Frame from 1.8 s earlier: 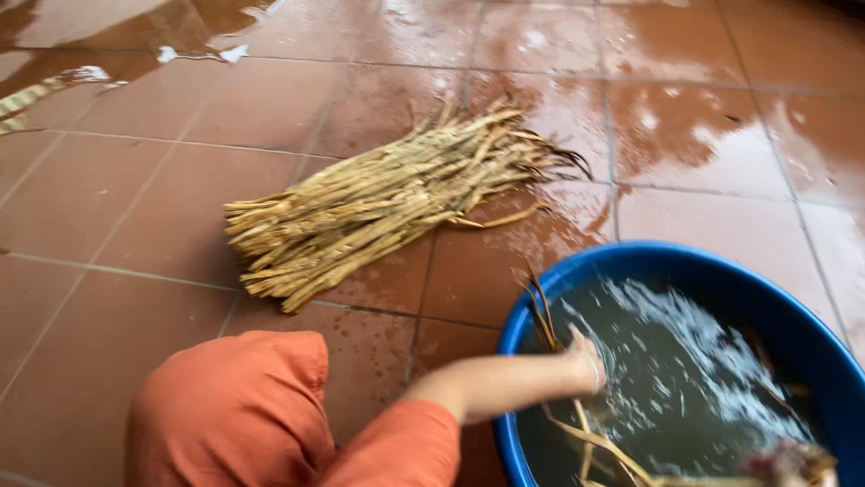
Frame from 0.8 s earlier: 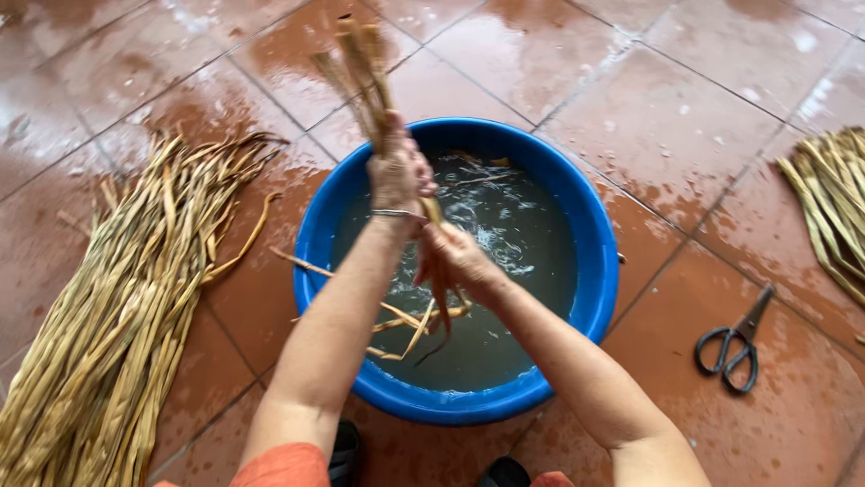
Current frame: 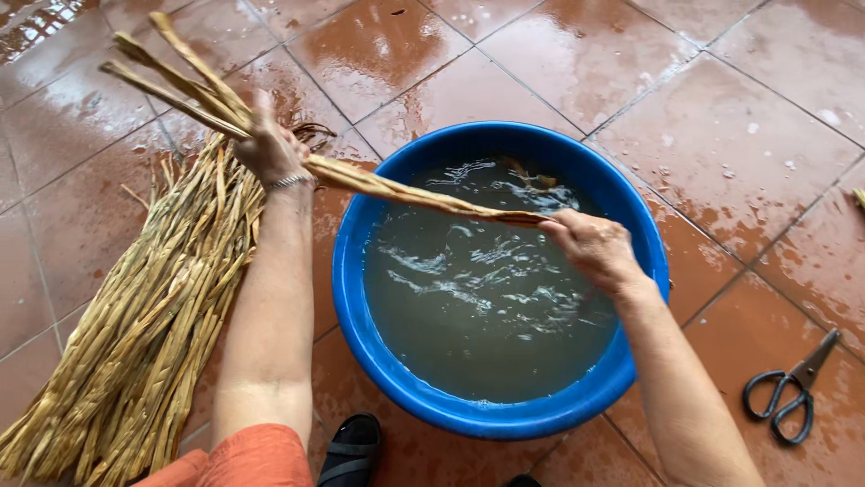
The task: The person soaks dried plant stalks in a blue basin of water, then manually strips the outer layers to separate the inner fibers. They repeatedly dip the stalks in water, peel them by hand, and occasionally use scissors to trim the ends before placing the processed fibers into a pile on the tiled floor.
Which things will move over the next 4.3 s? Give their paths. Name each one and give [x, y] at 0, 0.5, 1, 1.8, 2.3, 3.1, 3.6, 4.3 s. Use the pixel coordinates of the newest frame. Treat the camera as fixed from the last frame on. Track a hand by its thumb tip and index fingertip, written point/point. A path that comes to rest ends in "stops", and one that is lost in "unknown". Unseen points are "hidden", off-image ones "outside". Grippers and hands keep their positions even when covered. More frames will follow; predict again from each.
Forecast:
small bunch of wet stalks: [354, 180] [450, 323] [462, 272] [501, 274] [473, 254] [508, 252] [544, 227] [527, 233]
black scissors: [793, 386] [793, 386] [793, 386] [793, 386] [793, 386] [792, 386] [836, 348] [613, 302]
left hand: [262, 99]/[270, 115] [450, 282]/[454, 269] [404, 203]/[396, 203] [505, 289]/[504, 283] [503, 261]/[502, 243] [536, 248]/[530, 252] [573, 224]/[566, 219] [555, 221]/[559, 224]
right hand: [547, 228]/[551, 223] [519, 311]/[500, 282] [528, 287]/[538, 281] [511, 287]/[510, 282] [711, 238]/[722, 215] [746, 407]/[796, 416] [809, 352]/[833, 350] [619, 303]/[591, 292]

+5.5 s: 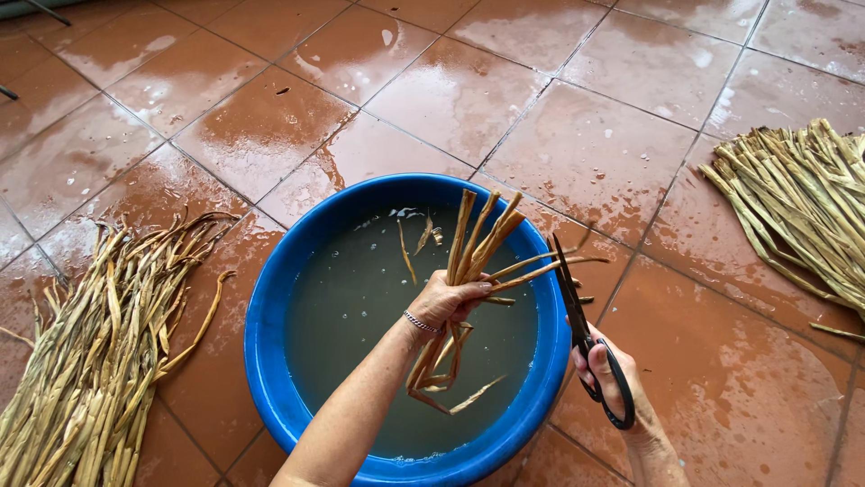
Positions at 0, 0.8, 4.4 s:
small bunch of wet stalks: [457, 287] [375, 227] hidden
black scissors: [585, 338] [629, 334] hidden
left hand: [489, 287]/[489, 282] [399, 202]/[401, 189] outside
right hand: [599, 345]/[568, 317] [653, 339]/[614, 317] [350, 272]/[344, 267]

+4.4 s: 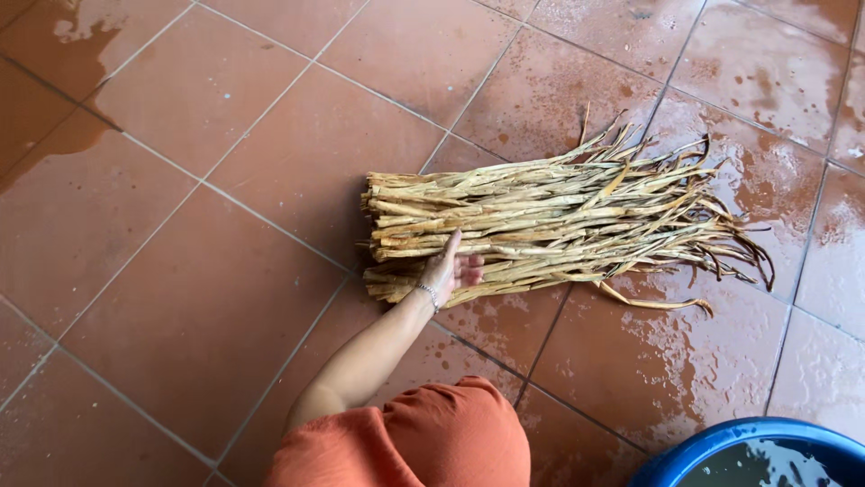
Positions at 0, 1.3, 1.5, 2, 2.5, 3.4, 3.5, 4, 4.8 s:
black scissors: hidden [479, 294] [469, 286] [461, 268] [461, 260] [495, 316] [482, 308] [462, 274] [499, 231]
thick bundle of dried stalks: [527, 223] [472, 214] [463, 209] [453, 196] [462, 203] [473, 163] [472, 165] [474, 206] [485, 172]
left hand: [457, 233]/[469, 252] [423, 194]/[417, 182] [424, 207]/[423, 190] [430, 284]/[434, 197] [433, 276]/[430, 190] [429, 189]/[432, 155] [429, 193]/[434, 156] [437, 262]/[422, 181] [443, 200]/[438, 177]
right hand: [856, 445]/[840, 421] [472, 271]/[484, 291] [462, 263]/[473, 277] [465, 249]/[463, 254] [457, 242]/[460, 251] [486, 323]/[502, 307] [471, 309]/[487, 295] [449, 272]/[465, 261] [496, 242]/[505, 220]

